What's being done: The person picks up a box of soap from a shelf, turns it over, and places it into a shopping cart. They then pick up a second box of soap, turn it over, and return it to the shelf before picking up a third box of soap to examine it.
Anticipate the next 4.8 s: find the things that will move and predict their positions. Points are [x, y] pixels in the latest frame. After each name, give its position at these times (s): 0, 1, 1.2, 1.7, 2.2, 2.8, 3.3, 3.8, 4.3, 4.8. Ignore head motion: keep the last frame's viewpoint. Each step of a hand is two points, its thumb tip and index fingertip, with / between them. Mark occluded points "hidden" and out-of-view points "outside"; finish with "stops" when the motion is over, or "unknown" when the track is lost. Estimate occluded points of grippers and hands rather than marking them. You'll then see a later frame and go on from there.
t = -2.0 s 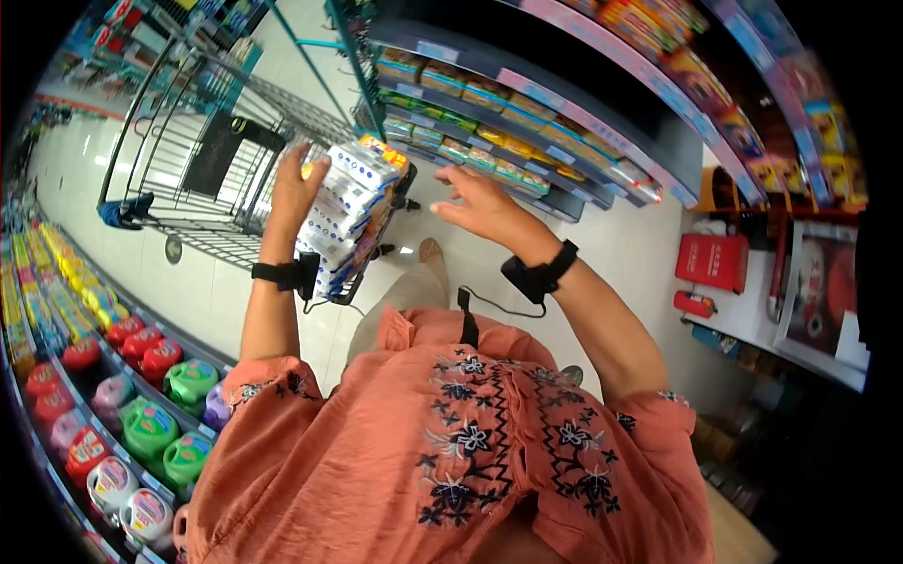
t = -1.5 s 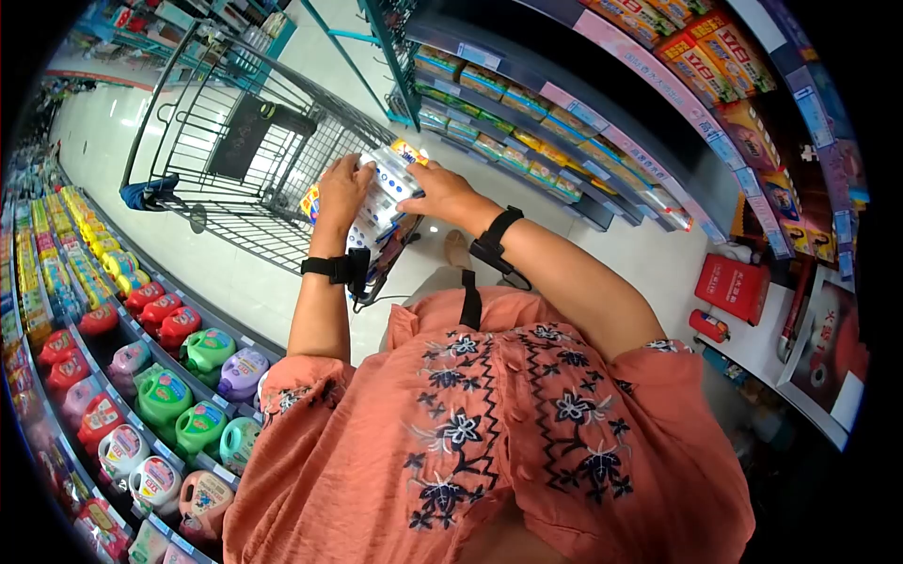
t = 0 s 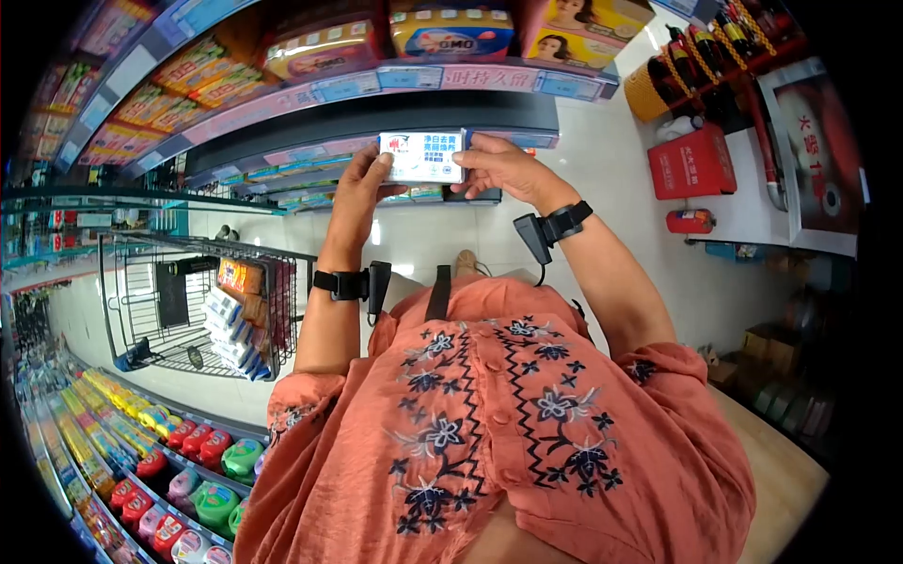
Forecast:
white and blue soap pack: [422, 157] [513, 110] stops
white and blue soap pack: [223, 306] [223, 306] [223, 306] [223, 306] [223, 306] [220, 302] [225, 301] [212, 305] [281, 266] [393, 212]
left hand: [387, 157]/[390, 145] [485, 111]/[480, 100] [487, 114]/[477, 100] [475, 115]/[461, 94] [292, 282]/[276, 279] [237, 307]/[201, 285] [235, 317]/[210, 286] [173, 325]/[208, 279] [236, 282]/[283, 248] [337, 223]/[376, 212]
right hand: [456, 153]/[446, 154] [541, 111]/[538, 105] [538, 113]/[535, 102] [548, 121]/[555, 100] [464, 144]/[457, 135] [375, 217]/[372, 210] [380, 233]/[377, 226] [261, 291]/[263, 265] [299, 251]/[305, 231] [429, 215]/[424, 204]

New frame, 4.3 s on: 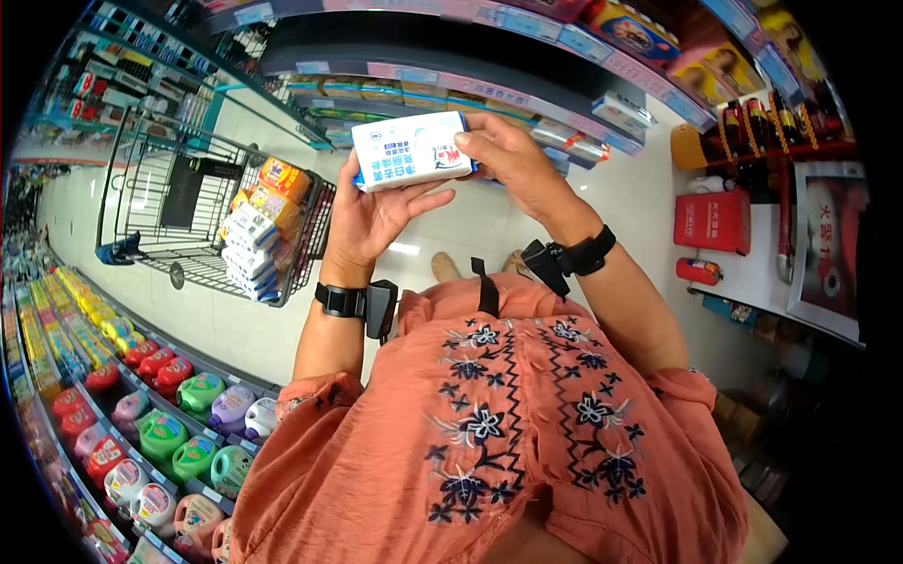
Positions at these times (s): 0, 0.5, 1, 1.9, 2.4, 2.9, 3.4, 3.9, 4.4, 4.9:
white and blue soap pack: [411, 149] [544, 142] [613, 182] [625, 132] [620, 121] [625, 119] stops
left hand: [353, 146]/[416, 134] [506, 126]/[527, 136] [626, 182]/[618, 162] [621, 129]/[599, 100] [614, 122]/[596, 93] [620, 118]/[607, 92] [616, 113]/[610, 91] [619, 113]/[606, 96] [608, 107]/[613, 100] [636, 125]/[614, 104]
right hand: [462, 134]/[451, 125] [587, 154]/[565, 149] [640, 172]/[624, 159] [645, 153]/[643, 147] [640, 142]/[645, 128] [645, 138]/[648, 122] stops

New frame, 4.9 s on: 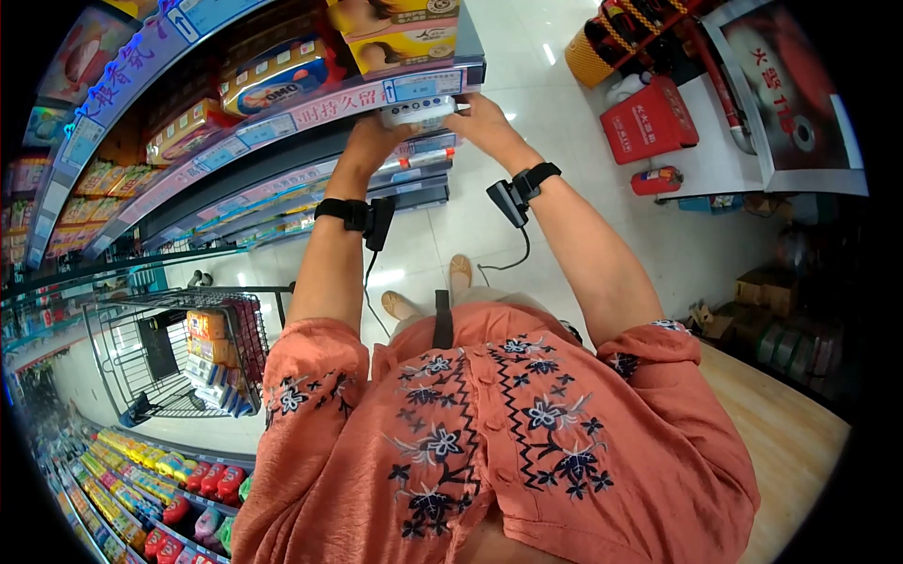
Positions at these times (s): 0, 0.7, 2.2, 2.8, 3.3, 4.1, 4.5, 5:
white and blue soap pack: [206, 371] [206, 371] [199, 373] [180, 368] [258, 323] [379, 202] [427, 140] [424, 119]
left hand: [419, 127]/[394, 114] [419, 121]/[393, 103] [217, 379]/[186, 356] [171, 376]/[180, 354] [202, 306]/[268, 298] [356, 226]/[360, 214] [409, 151]/[388, 136] [406, 136]/[384, 119]
right hand: [444, 120]/[447, 98] [449, 115]/[455, 96] [293, 271]/[300, 266] [251, 309]/[249, 286] [244, 318]/[246, 296] [413, 202]/[405, 182] [459, 152]/[459, 133] [459, 133]/[458, 112]

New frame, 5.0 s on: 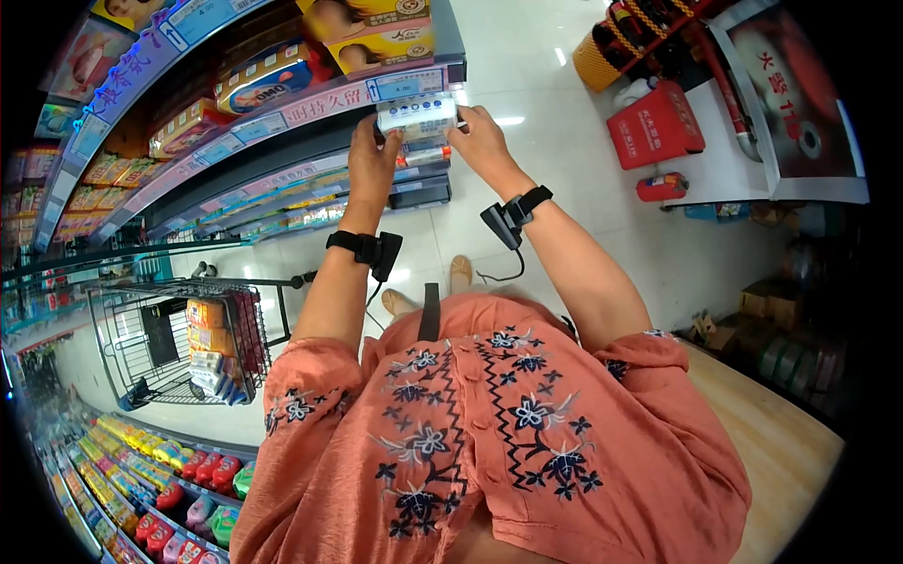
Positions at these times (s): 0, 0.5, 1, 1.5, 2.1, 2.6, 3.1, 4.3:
left hand: [399, 134]/[377, 117] [406, 134]/[379, 120] [400, 124]/[381, 113] [397, 115]/[390, 106] [398, 117]/[397, 112] [383, 71]/[376, 58] [363, 73]/[354, 76] [361, 99]/[358, 100]
right hand: [451, 131]/[451, 111] [454, 132]/[455, 120] [456, 130]/[458, 122] [451, 120]/[454, 110] [451, 123]/[453, 109] [485, 143]/[490, 122] [477, 148]/[484, 130] [471, 164]/[476, 147]

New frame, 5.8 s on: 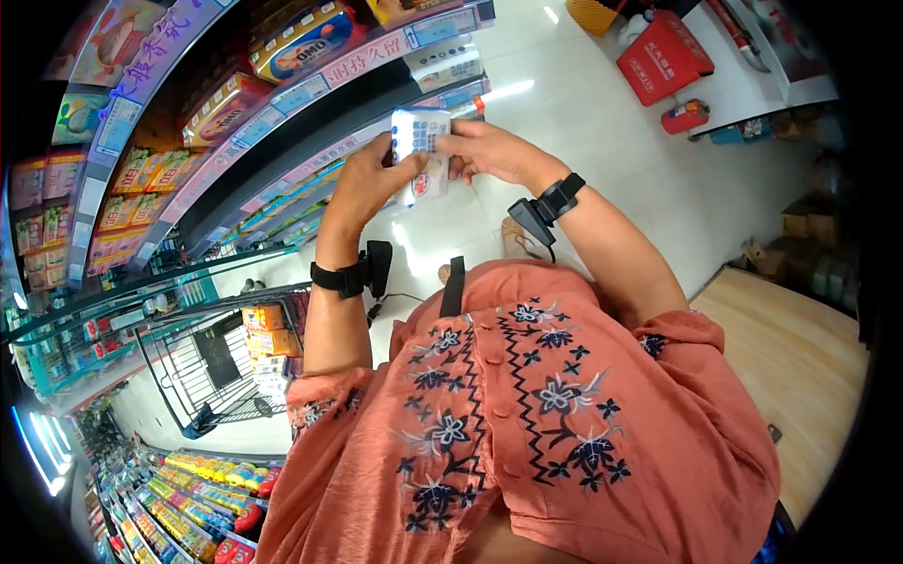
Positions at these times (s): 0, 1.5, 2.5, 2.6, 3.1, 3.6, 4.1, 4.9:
white and blue soap pack: [420, 152] [451, 76] [442, 66] [442, 67] [442, 68] [447, 73] stops
left hand: [425, 158]/[408, 156] [440, 94]/[418, 76] [430, 82]/[403, 69] [427, 84]/[400, 69] [427, 83]/[400, 67] [321, 246]/[302, 246] [278, 383]/[260, 398] [264, 368]/[255, 379]
right hand: [437, 139]/[425, 139] [482, 84]/[481, 71] [476, 70]/[472, 64] [480, 67]/[482, 53] [477, 64]/[476, 45] [450, 125]/[447, 129] [339, 230]/[345, 230] [331, 244]/[339, 244]

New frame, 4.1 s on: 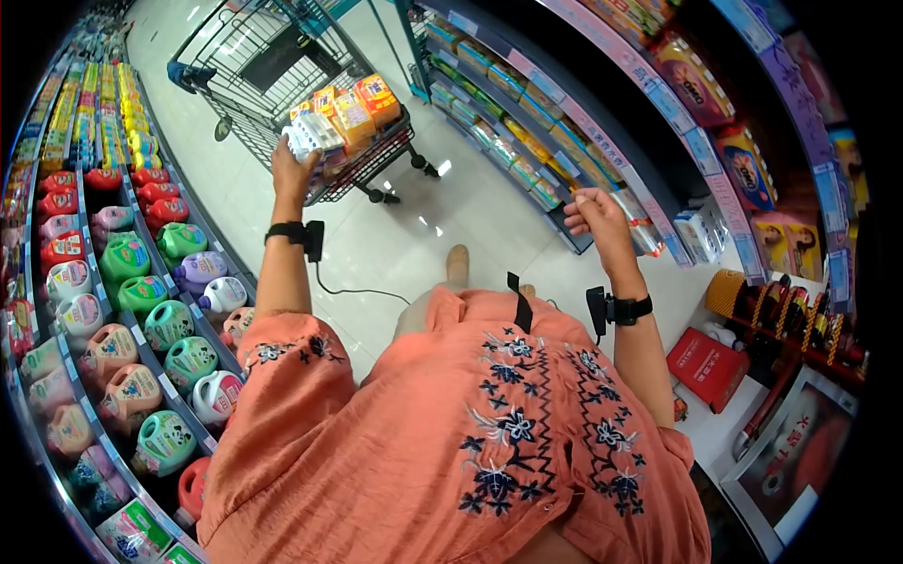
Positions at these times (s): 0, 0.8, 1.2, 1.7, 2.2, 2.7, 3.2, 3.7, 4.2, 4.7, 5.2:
white and blue soap pack: [313, 135] [324, 136] [312, 116] [446, 136] [604, 197] [634, 232] [643, 245] [681, 242] [689, 229] stops
left hand: [319, 152]/[285, 137] [320, 124]/[299, 118] [318, 122]/[301, 108] [422, 113]/[434, 103] [587, 172]/[579, 187] [640, 220]/[632, 216] [646, 243]/[640, 233] [685, 246]/[681, 218] [695, 234]/[691, 213] [700, 235]/[691, 225] [696, 230]/[685, 218]
right hand: [582, 196]/[573, 196] [553, 183]/[547, 187] [541, 176]/[537, 179] [499, 184]/[509, 120] [649, 226]/[631, 208] [681, 262]/[655, 243] [672, 273]/[665, 261] [695, 273]/[701, 264] [704, 263]/[709, 259] stops

